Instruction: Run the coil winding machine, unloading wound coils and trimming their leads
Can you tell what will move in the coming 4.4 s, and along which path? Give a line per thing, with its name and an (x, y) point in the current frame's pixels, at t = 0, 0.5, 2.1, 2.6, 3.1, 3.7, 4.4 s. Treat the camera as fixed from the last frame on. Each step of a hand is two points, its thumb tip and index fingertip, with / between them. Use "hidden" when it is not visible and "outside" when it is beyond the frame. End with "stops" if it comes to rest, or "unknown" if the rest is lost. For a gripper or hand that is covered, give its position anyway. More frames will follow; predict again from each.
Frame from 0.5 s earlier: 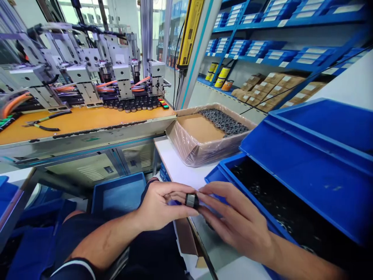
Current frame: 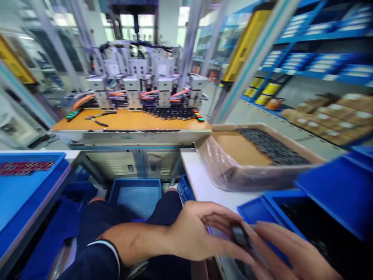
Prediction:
steel stator core: (240, 237) (232, 229) hidden hidden hidden hidden hidden
steel stator core: hidden hidden hidden hidden (239, 171) (222, 222) (228, 229)
black plastic end cap: (245, 236) (235, 224) hidden hidden hidden hidden hidden
black plastic end cap: hidden hidden hidden hidden hidden (232, 226) (237, 233)
left hand: (250, 267)/(242, 221) (248, 258)/(242, 221) (220, 129)/(220, 125) (272, 155)/(269, 152) (244, 179)/(250, 166) (232, 250)/(229, 216) (239, 259)/(234, 220)

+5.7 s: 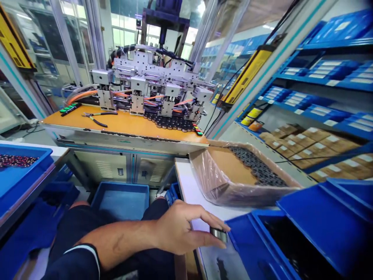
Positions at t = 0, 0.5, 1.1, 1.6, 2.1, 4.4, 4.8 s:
steel stator core: (219, 234) (205, 215) (233, 236) (239, 250) (248, 266) hidden hidden
black plastic end cap: (218, 238) (201, 213) (228, 233) (233, 246) (242, 264) hidden hidden
black plastic end cap: hidden hidden (248, 247) (249, 256) (255, 268) hidden hidden
left hand: (232, 255)/(225, 232) (219, 242)/(214, 215) (255, 268)/(244, 234) (251, 279)/(248, 243) outside/(254, 254) (109, 179)/(112, 173) (97, 149)/(106, 147)

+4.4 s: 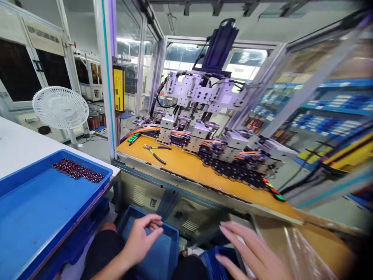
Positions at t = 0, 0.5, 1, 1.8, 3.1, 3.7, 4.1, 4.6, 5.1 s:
yellow-and-black cutting pliers: (154, 152) (154, 152) (158, 134) (198, 109) (173, 99) (192, 100) (202, 101) (202, 104) (214, 97)
left hand: (161, 229)/(163, 220) (157, 191)/(162, 188) (163, 127)/(167, 135) (178, 143)/(173, 142) (161, 157)/(164, 156) (160, 151)/(161, 150) stops
right hand: (224, 254)/(221, 230) (160, 161)/(162, 146) (166, 140)/(167, 126) (211, 102)/(191, 111) (170, 95)/(174, 101) unknown

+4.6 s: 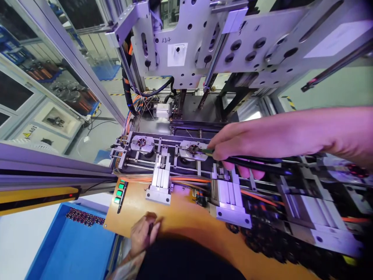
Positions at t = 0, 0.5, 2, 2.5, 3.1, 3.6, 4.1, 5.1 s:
yellow-and-black cutting pliers: (224, 156) (274, 155) outside outside outside (192, 236) (196, 266) (196, 266)
right hand: (211, 154)/(228, 168) (268, 163)/(269, 167) outside outside outside (195, 236)/(192, 230) (227, 224)/(222, 207) (189, 156)/(200, 157)

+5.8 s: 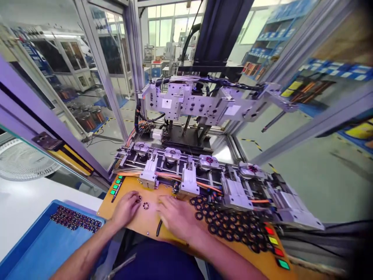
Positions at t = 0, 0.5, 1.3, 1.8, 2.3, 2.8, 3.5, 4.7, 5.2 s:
copper-wound stator coil: (209, 159) (211, 161) (167, 185) (133, 208) (137, 208) stops
copper-wound stator coil: (252, 169) (252, 169) (237, 197) (142, 211) (142, 209) stops
unwound black-capped stator: hidden hidden hidden hidden (199, 218) (174, 227) (152, 159) (143, 147) (142, 146)
left hand: (139, 203)/(141, 203) (211, 166)/(212, 161) (166, 193)/(168, 192) (138, 221)/(135, 199) (147, 211)/(145, 196) (174, 241)/(178, 219) (140, 208)/(133, 191) (148, 207)/(149, 197) (150, 208)/(148, 196)
right hand: (162, 210)/(159, 208) (253, 176)/(251, 171) (236, 206)/(234, 201) (138, 218)/(139, 212) (199, 223)/(199, 218) (176, 236)/(174, 235) (150, 165)/(151, 166) (141, 148)/(143, 147) (147, 150)/(144, 151)

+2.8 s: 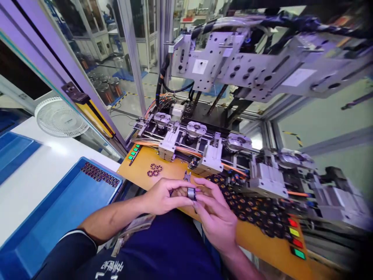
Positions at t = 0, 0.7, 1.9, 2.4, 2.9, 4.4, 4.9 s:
unwound black-capped stator: (191, 193) (174, 128) (163, 117) stops
unwound black-capped stator: hidden hidden hidden hidden hidden (191, 175) (199, 122)
left hand: (193, 203)/(198, 187) (156, 173)/(150, 157) (163, 174)/(164, 166) (165, 175)/(164, 166) (151, 164)/(149, 153) (194, 186)/(193, 169) (151, 168)/(151, 161)
right hand: (194, 200)/(192, 198) (173, 132)/(173, 134) (162, 118)/(164, 117) (168, 120)/(164, 121) (230, 177)/(227, 161) (197, 178)/(192, 178) (202, 124)/(196, 127)

